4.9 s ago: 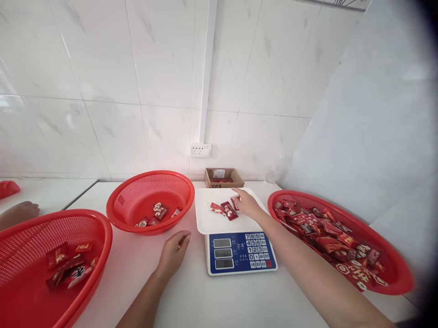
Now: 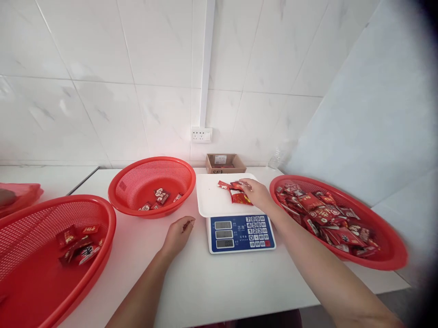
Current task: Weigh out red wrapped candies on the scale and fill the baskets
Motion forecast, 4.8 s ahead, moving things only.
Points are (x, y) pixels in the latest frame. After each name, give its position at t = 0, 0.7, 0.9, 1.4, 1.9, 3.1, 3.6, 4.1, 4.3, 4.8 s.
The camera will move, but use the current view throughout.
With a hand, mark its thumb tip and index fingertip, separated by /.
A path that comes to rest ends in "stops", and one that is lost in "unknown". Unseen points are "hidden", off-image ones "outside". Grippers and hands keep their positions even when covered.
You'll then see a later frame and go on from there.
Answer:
pile of red and white candies: (157, 200) (157, 200) (157, 200) (157, 200) (157, 200) (151, 218) (145, 218) (144, 222) (138, 216) (138, 216)
left hand: (193, 223)/(196, 223) (193, 221)/(195, 222) (192, 221)/(194, 221) (194, 223)/(196, 223) (191, 218)/(193, 211) (173, 215)/(171, 204) (154, 210)/(152, 207) (165, 215)/(162, 204) (178, 221)/(179, 206) (190, 239)/(198, 234)
right hand: (242, 185)/(238, 182) (293, 218)/(288, 212) (290, 218)/(286, 212) stops

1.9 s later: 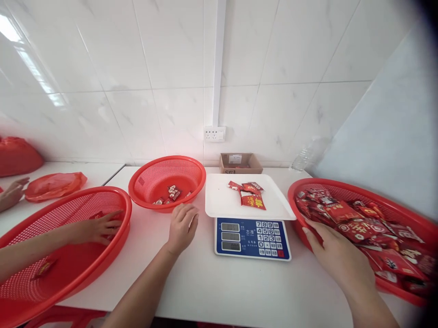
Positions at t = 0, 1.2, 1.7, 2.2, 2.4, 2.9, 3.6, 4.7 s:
red candy packet with yellow lettering: (253, 201) (253, 201) (253, 201) (253, 201) (253, 201) (249, 199) (227, 180) (184, 194)
bunch of small red candies: (246, 188) (246, 188) (246, 188) (246, 188) (246, 188) (246, 188) hidden (237, 188)
pile of red and white candies: (170, 195) (162, 212) (158, 211) (156, 215) (151, 209) stops
left hand: (196, 216)/(199, 210) (181, 211)/(181, 201) (166, 205)/(164, 202) (174, 211)/(172, 200) (183, 217)/(186, 203) (193, 235)/(200, 231) (188, 227)/(187, 212) (176, 221)/(181, 215)

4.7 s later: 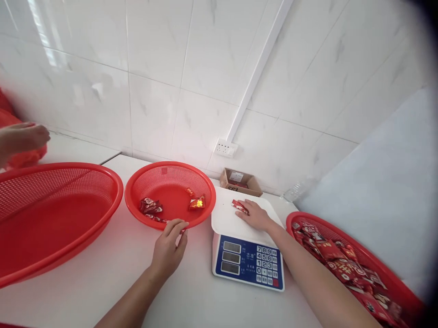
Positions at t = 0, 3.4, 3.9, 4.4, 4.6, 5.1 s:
red plastic basket: (170, 195) (113, 167) (95, 169) (101, 170) (146, 175) (146, 175)
left hand: (184, 231)/(189, 225) (128, 195)/(120, 186) (136, 182)/(124, 172) (157, 178)/(152, 166) (202, 206)/(200, 193) (216, 253)/(218, 252)

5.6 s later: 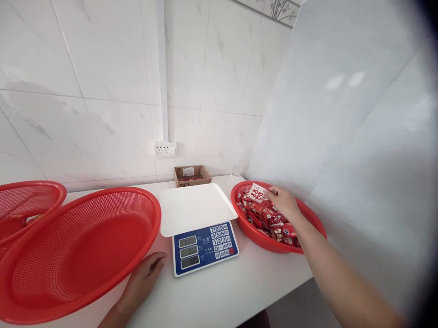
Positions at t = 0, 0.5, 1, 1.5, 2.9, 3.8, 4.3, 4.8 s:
white and red candy packet: (257, 193) (194, 202) (189, 204) stops
orange-red candy packet: hidden hidden hidden hidden hidden hidden (212, 198) (204, 205)
right hand: (265, 190)/(264, 193) (204, 193)/(203, 194) (210, 193)/(210, 191) (203, 206)/(200, 199) (252, 211)/(249, 203) (240, 204)/(240, 207) (208, 200)/(209, 202) (201, 196)/(203, 191)

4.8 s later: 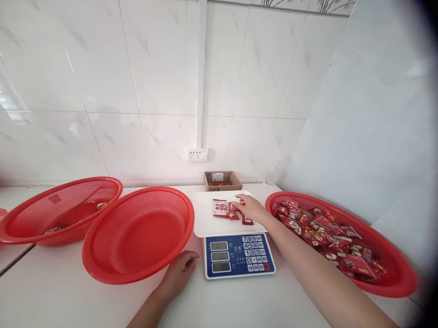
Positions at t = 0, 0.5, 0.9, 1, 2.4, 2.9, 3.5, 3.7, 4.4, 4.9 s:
left hand: (195, 261)/(199, 259) (195, 260)/(199, 259) (196, 260)/(200, 258) (196, 260)/(200, 259) (197, 258)/(200, 257) (197, 258)/(200, 258) (195, 259)/(199, 258) (196, 259)/(200, 258) (196, 259)/(200, 257) (203, 271)/(208, 274)
right hand: (233, 201)/(234, 197) (230, 221)/(226, 210) (279, 220)/(274, 210) (287, 226)/(282, 216) (292, 235)/(289, 227) (293, 227)/(296, 219) (244, 221)/(242, 207) (275, 229)/(273, 219) (288, 240)/(289, 240) (289, 240)/(288, 239)

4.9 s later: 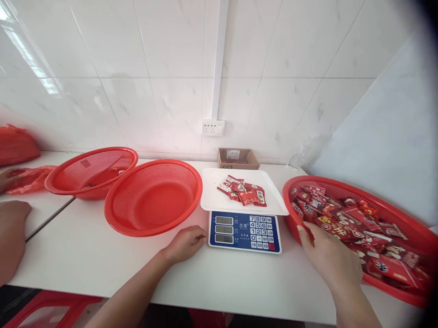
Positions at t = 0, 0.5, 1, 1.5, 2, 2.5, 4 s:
white and red candy packet: (230, 186) (230, 186) (230, 186) (230, 186) (226, 187) hidden (159, 202)
orange-red candy packet: (248, 198) (248, 198) (248, 198) (248, 198) (249, 194) (240, 188) (164, 216)
left hand: (205, 239)/(210, 242) (236, 204)/(238, 197) (242, 217)/(245, 212) (261, 239)/(263, 215) (260, 203)/(249, 180) (244, 191)/(241, 183) (280, 199)/(265, 183)
right hand: (303, 227)/(302, 225) (302, 228)/(302, 224) (302, 227)/(299, 218) (313, 227)/(307, 214) (308, 228)/(302, 218) (309, 229)/(303, 219) (309, 231)/(302, 222)

